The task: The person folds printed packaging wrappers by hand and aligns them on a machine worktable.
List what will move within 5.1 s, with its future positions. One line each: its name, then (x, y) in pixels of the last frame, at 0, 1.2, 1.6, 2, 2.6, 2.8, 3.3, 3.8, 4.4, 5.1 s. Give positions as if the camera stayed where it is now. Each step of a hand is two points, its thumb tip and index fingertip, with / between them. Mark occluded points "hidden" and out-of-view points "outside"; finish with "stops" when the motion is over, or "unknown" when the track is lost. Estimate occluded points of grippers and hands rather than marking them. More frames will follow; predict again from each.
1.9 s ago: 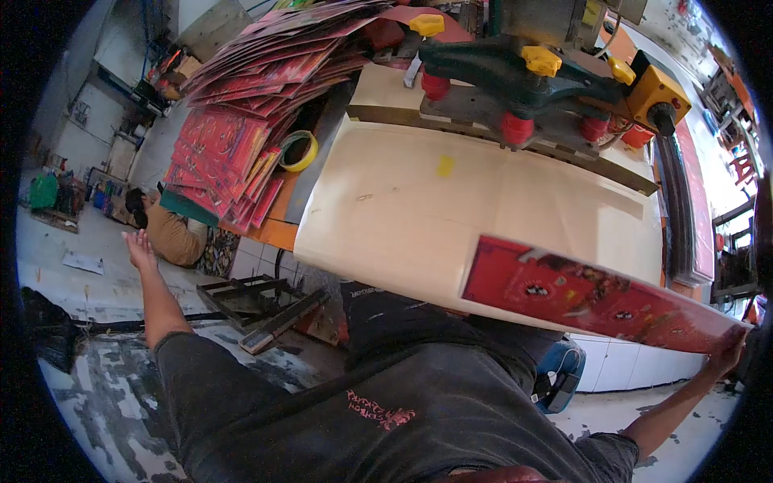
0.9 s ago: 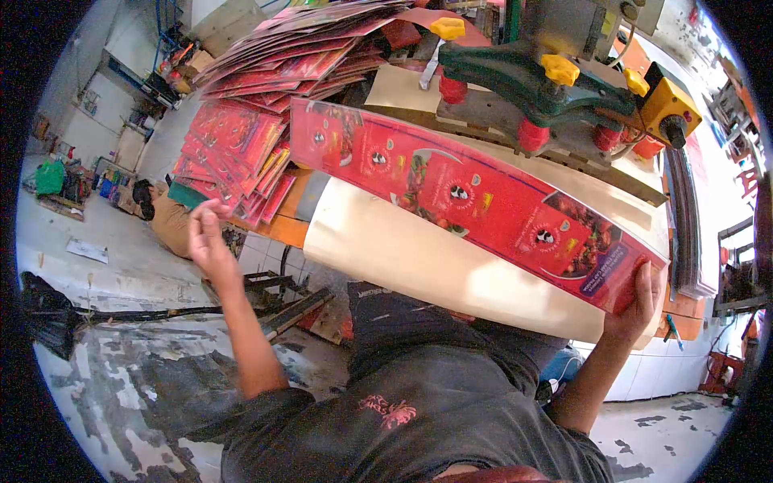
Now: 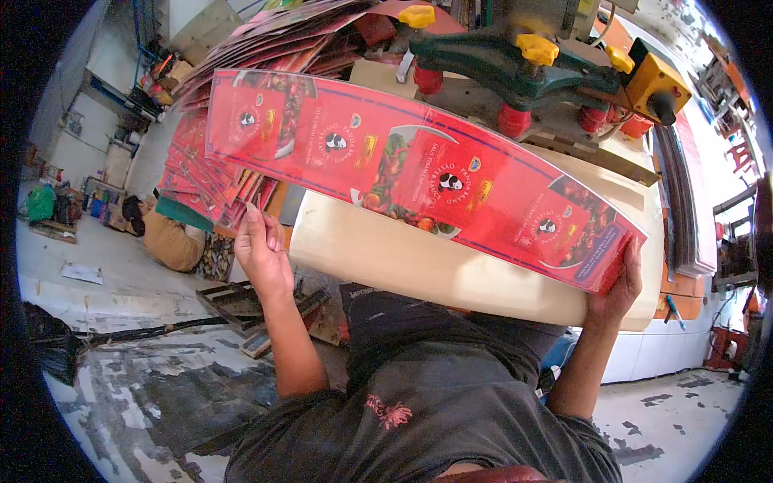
long red printed wrapper: (441, 181) (417, 179) (403, 182) (382, 171) (367, 158) (368, 159) (386, 167) (388, 170) (388, 176) (388, 179)
left hand: (250, 213)/(268, 222) (363, 215)/(369, 199) (366, 213)/(370, 190) (339, 200)/(340, 176) (332, 198)/(330, 177) (332, 203)/(331, 179) (327, 198)/(325, 172) (325, 207)/(328, 177) (324, 214)/(327, 185) (327, 205)/(332, 185)
right hand: (637, 245)/(627, 220) (610, 247)/(599, 230) (586, 256)/(578, 235) (583, 256)/(569, 241) (582, 255)/(561, 250) (581, 255)/(560, 250) (576, 256)/(565, 254) (572, 255)/(567, 268) stops

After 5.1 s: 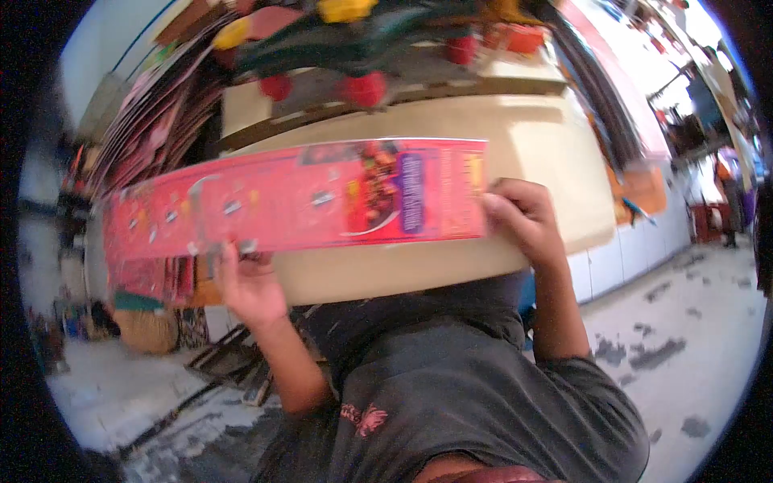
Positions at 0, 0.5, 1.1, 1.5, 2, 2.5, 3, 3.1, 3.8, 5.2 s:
long red printed wrapper: (263, 205) (244, 202) (192, 217) (101, 154) (129, 98) hidden hidden hidden hidden hidden
long red printed wrapper: (630, 85) (630, 85) (630, 85) (630, 85) (630, 85) (630, 85) (630, 85) (630, 85) (634, 65) hidden
left hand: (228, 251)/(226, 230) (220, 246)/(225, 230) (169, 261)/(173, 247) (61, 211)/(65, 200) (99, 157)/(105, 145) (240, 253)/(247, 244) (288, 249)/(296, 241) (287, 249)/(295, 241) (286, 246)/(295, 239) (287, 242)/(294, 236)
right hand: (488, 203)/(490, 222) (510, 165)/(509, 193) (507, 169)/(501, 193) (504, 172)/(499, 198) (500, 175)/(501, 201) (490, 179)/(484, 200) (654, 153)/(645, 151) (669, 157)/(667, 152) (667, 150)/(665, 152) (699, 154)/(694, 142)

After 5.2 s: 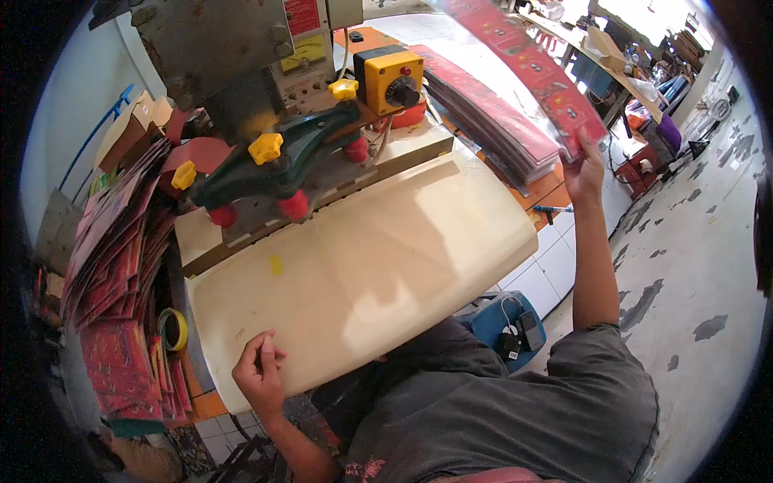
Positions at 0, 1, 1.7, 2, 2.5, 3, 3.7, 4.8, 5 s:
long red printed wrapper: (525, 60) (495, 143) (376, 259) (358, 269) (328, 286) (339, 294) (345, 292) (352, 275) (353, 279)
left hand: (266, 341)/(270, 335) (284, 345)/(287, 333) (211, 352)/(231, 356) (205, 363)/(222, 365) (188, 383)/(201, 384) (189, 380)/(186, 373) (202, 371)/(200, 366) (217, 344)/(202, 329) (213, 344)/(197, 329)
right hand: (581, 132)/(575, 125) (618, 211)/(606, 193) (563, 200)/(564, 182) (556, 195)/(545, 181) (524, 206)/(522, 184) (500, 205)/(484, 198) (470, 210)/(469, 210) (482, 190)/(482, 203) (477, 192)/(467, 192)

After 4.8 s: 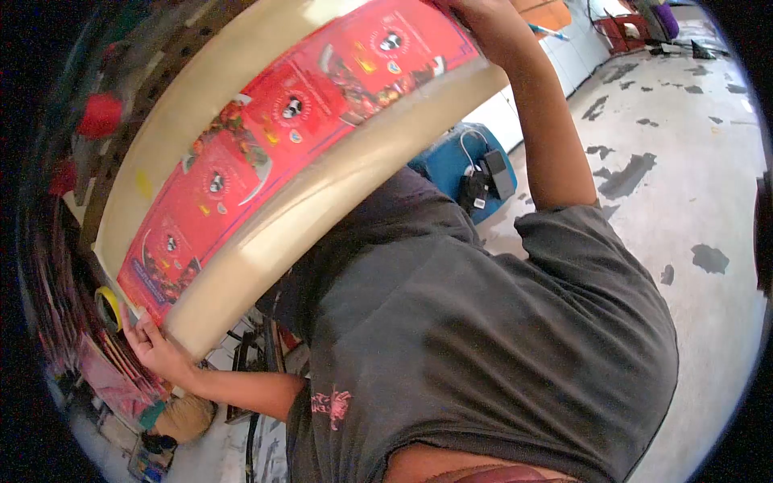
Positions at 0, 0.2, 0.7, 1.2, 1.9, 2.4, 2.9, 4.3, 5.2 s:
long red printed wrapper: (242, 151) (236, 157) (225, 166) (220, 158) (194, 111) (195, 112) (170, 140) (193, 110) (172, 136)
left hand: (139, 312)/(123, 302) (138, 312)/(121, 304) (135, 313)/(118, 306) (138, 316)/(122, 310) (112, 269)/(108, 261) (113, 269)/(111, 264) (110, 270)/(107, 266) (110, 266)/(112, 262) (123, 287)/(118, 278)
right hand: outside/(422, 5) outside outside outside outside outside outside outside outside

